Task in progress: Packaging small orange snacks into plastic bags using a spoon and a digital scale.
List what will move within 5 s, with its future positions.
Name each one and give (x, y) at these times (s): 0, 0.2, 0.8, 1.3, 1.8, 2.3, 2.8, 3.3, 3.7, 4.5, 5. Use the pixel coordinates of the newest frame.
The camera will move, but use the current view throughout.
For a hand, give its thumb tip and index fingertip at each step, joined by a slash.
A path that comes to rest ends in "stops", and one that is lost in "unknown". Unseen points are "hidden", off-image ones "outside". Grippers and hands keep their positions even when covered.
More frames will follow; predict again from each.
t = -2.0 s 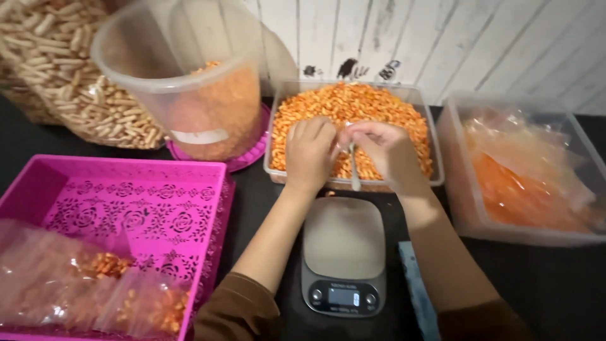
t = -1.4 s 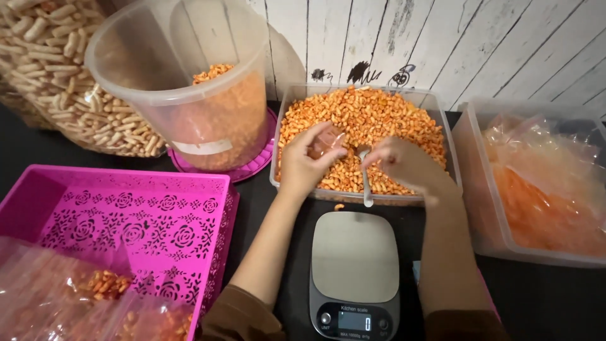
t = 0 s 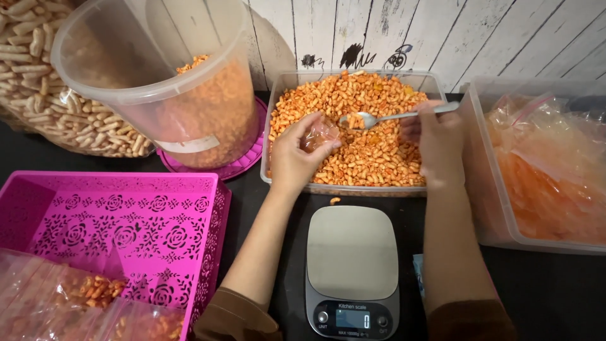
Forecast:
metal spoon: (398, 117) (399, 108) (408, 104) (380, 127) (403, 111) (366, 117) (375, 128) (384, 128) (401, 110) (372, 128) (360, 166)
small clear zip bag: (320, 135) (323, 135) (322, 135) (320, 135) (322, 134) (319, 136) (316, 135) (317, 135) (319, 135) (313, 134) (357, 200)
left hand: (342, 147)/(322, 114) (342, 149)/(322, 114) (345, 148)/(320, 111) (339, 147)/(320, 110) (339, 148)/(320, 111) (343, 146)/(321, 111) (339, 143)/(315, 111) (339, 143)/(317, 112) (341, 145)/(318, 111) (307, 123)/(314, 106) (367, 187)/(365, 175)
right hand: (423, 109)/(415, 111) (426, 94)/(419, 99) (435, 96)/(427, 104) (394, 117)/(388, 121) (430, 100)/(423, 105) (376, 112)/(372, 113) (392, 116)/(387, 121) (400, 117)/(394, 120) (429, 99)/(423, 103) (381, 143)/(383, 139) (378, 195)/(383, 170)

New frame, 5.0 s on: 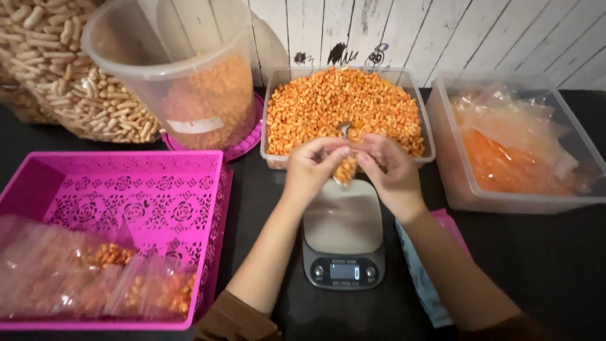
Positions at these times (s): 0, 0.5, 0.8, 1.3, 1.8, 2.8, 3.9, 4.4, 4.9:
small clear zip bag: (346, 165) (346, 217) (344, 216) (344, 216) (344, 216) (243, 237) (112, 259) (118, 253) (118, 253)
left hand: (353, 150)/(351, 139) (335, 197)/(332, 190) (299, 178)/(297, 175) (296, 180)/(297, 178) (326, 191)/(326, 186) (209, 252)/(214, 247) (74, 270)/(63, 263) (257, 234)/(243, 207) (478, 156)/(483, 145)
right hand: (362, 156)/(366, 136) (358, 197)/(361, 190) (390, 182)/(391, 175) (395, 183)/(397, 176) (394, 185)/(395, 178) (247, 234)/(244, 232) (125, 260)/(125, 249) (294, 179)/(297, 166) (535, 147)/(531, 137)

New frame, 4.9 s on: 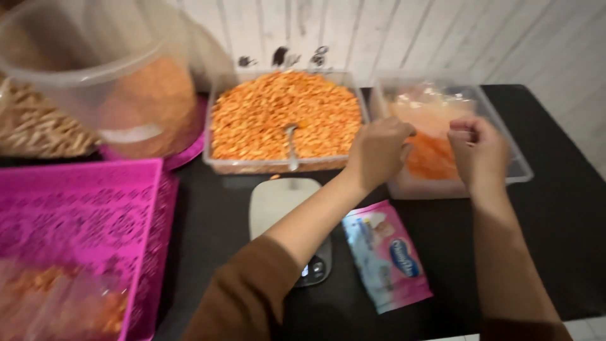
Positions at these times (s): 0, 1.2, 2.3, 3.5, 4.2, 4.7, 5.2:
metal spoon: (291, 146) (291, 146) (291, 146) hidden (312, 90) (318, 98) (314, 103)
small clear zip bag: hidden (336, 117) (260, 127) (250, 121) stops
small clear zip bag: hidden (439, 140) (417, 118) stops
left hand: (408, 147)/(410, 137) (322, 108)/(321, 102) (282, 147)/(260, 99) (269, 124)/(255, 106) (265, 124)/(253, 105) (270, 124)/(254, 106) (271, 124)/(256, 105)
right hand: (457, 135)/(454, 127) (441, 145)/(439, 130) (269, 125)/(260, 117) (283, 138)/(277, 134) (320, 93)/(316, 88) (335, 81)/(327, 92) (335, 89)/(326, 94)

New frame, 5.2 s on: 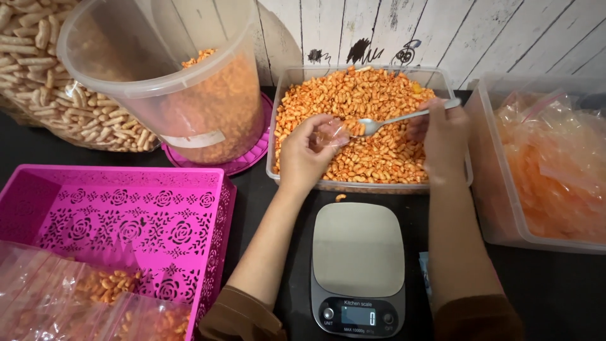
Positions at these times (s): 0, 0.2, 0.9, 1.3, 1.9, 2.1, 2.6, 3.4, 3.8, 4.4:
metal spoon: (402, 117) (411, 109) (358, 127) (412, 110) (391, 122) (382, 124) (409, 107) (372, 116) (414, 115) (412, 117)
right hand: (436, 103)/(423, 109) (452, 88)/(434, 100) (376, 118)/(366, 122) (440, 92)/(426, 102) (416, 108)/(404, 114) (407, 109)/(395, 114) (445, 90)/(432, 99) (401, 95)/(389, 107) (441, 97)/(428, 108) (441, 103)/(427, 112)

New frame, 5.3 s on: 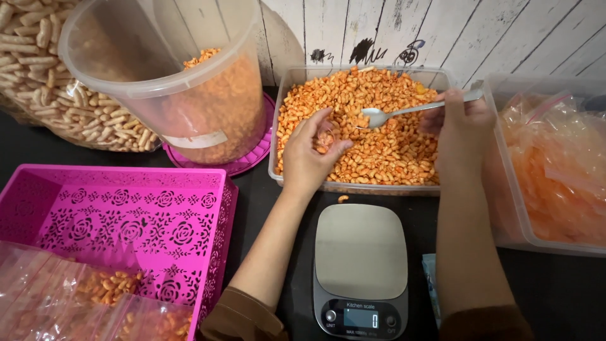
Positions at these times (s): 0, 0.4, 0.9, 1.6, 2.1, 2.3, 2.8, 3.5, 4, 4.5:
metal spoon: (417, 109) (355, 129) (412, 96) (379, 152) stops
small clear zip bag: (326, 138) (325, 139) (321, 135) (361, 177) (363, 252) (361, 255) (362, 249) (362, 249) (359, 250) (299, 299)
left hand: (354, 144)/(330, 109) (353, 145)/(331, 111) (333, 135)/(325, 107) (372, 169)/(363, 158) (352, 231)/(349, 223) (352, 236)/(347, 229) (307, 205)/(310, 198) (327, 212)/(331, 208) (345, 228)/(343, 226) (281, 307)/(280, 302)
right hand: (453, 93)/(440, 102) (368, 115)/(362, 121) (450, 86)/(426, 97) (374, 172)/(377, 151) (379, 234)/(381, 227) (386, 232)/(387, 232) (423, 224)/(421, 210) (425, 223)/(422, 212) (411, 224)/(414, 210) (301, 296)/(295, 276)

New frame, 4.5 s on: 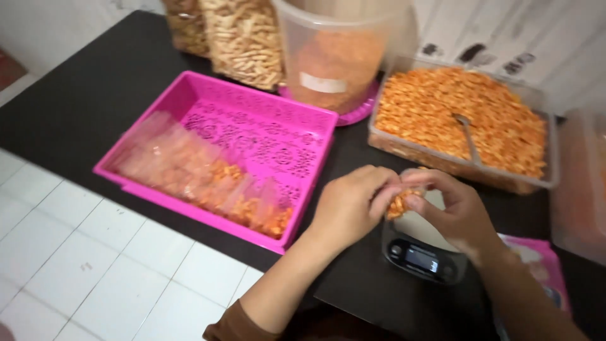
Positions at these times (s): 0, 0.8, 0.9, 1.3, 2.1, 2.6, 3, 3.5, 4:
small clear zip bag: (401, 201) (228, 172) (229, 173) (230, 173) stops
small clear zip bag: hidden hidden hidden hidden hidden hidden outside (587, 162) (465, 105)
left hand: (398, 190)/(398, 187) (211, 180)/(207, 169) (212, 180)/(207, 168) (213, 180)/(205, 168) (414, 166)/(398, 149) outside outside (588, 152)/(592, 151) (460, 115)/(453, 111)
right hand: (403, 199)/(402, 183) (239, 178)/(241, 163) (240, 180)/(241, 163) (247, 181)/(250, 164) (446, 157)/(458, 158) outside outside (600, 156)/outside (490, 103)/(483, 96)

